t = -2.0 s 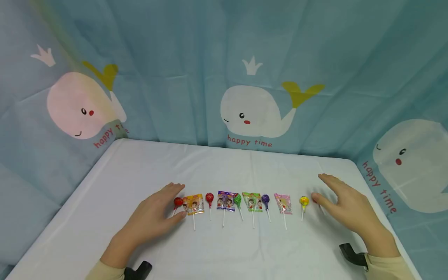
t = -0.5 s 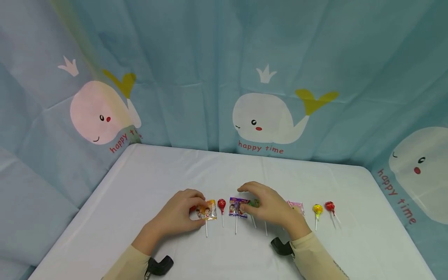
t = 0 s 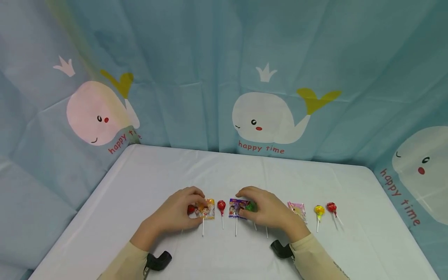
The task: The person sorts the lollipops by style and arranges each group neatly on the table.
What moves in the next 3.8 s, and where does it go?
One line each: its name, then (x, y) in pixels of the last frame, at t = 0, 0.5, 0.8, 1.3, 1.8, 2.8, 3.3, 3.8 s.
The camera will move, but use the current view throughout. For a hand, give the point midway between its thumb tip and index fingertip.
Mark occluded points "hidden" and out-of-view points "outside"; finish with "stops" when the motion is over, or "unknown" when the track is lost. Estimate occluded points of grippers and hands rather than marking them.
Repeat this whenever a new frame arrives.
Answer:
lollipop in flat orange wrapper: (205, 210) (203, 201) (200, 189) (197, 178) stops
left hand: (200, 215) (197, 206) (194, 193) (192, 182) (192, 182) (190, 187) (192, 190) unknown

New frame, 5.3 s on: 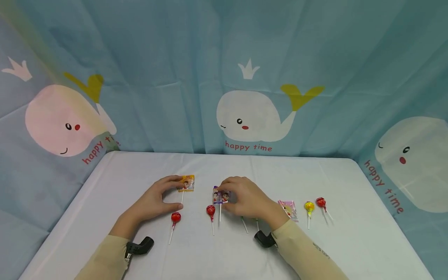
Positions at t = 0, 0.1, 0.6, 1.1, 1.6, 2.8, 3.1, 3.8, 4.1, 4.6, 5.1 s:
lollipop in flat purple wrapper: (221, 196) (220, 195) (213, 187) (207, 184) (203, 183) stops
right hand: (215, 200) (214, 199) (207, 191) (201, 187) (197, 186) (195, 188) (195, 188) (195, 189) (196, 190) (205, 195) (218, 198)

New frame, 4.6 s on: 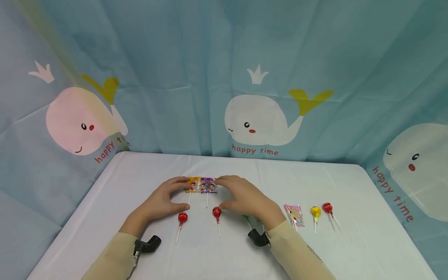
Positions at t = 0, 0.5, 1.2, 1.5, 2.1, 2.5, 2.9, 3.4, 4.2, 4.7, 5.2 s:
lollipop in flat green wrapper: hidden hidden (262, 214) (262, 214) (262, 214) (263, 215) (263, 215) (262, 214) (262, 211) (262, 204) (255, 196)
right hand: (212, 196) (224, 199) (238, 201) (243, 204) (254, 211) (257, 216) (258, 221) (258, 221) (256, 217) (255, 210) (249, 203)

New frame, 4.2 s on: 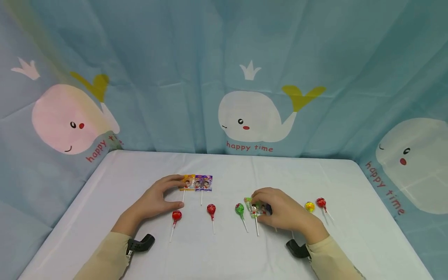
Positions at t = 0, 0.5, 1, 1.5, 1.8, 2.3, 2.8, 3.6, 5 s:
lollipop in flat green wrapper: (255, 208) (254, 201) (247, 194) (240, 188) (235, 186) (229, 183) (222, 183) stops
right hand: (251, 214) (249, 207) (244, 200) (235, 194) (231, 191) (224, 188) (217, 187) (213, 187) (212, 188)

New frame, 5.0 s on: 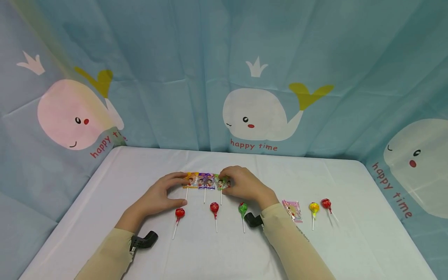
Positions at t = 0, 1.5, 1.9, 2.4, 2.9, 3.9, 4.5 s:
right hand: (216, 186) (219, 184) (224, 186) (233, 191) (245, 192) (263, 199) (274, 204)

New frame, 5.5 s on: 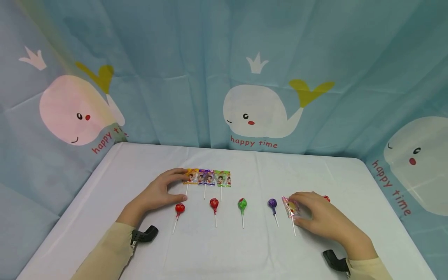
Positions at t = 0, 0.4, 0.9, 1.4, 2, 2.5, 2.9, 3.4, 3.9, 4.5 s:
right hand: (289, 212) (287, 213) (287, 213) (288, 212) (288, 211) (288, 210) (289, 211) (289, 211) (290, 210) (287, 202)

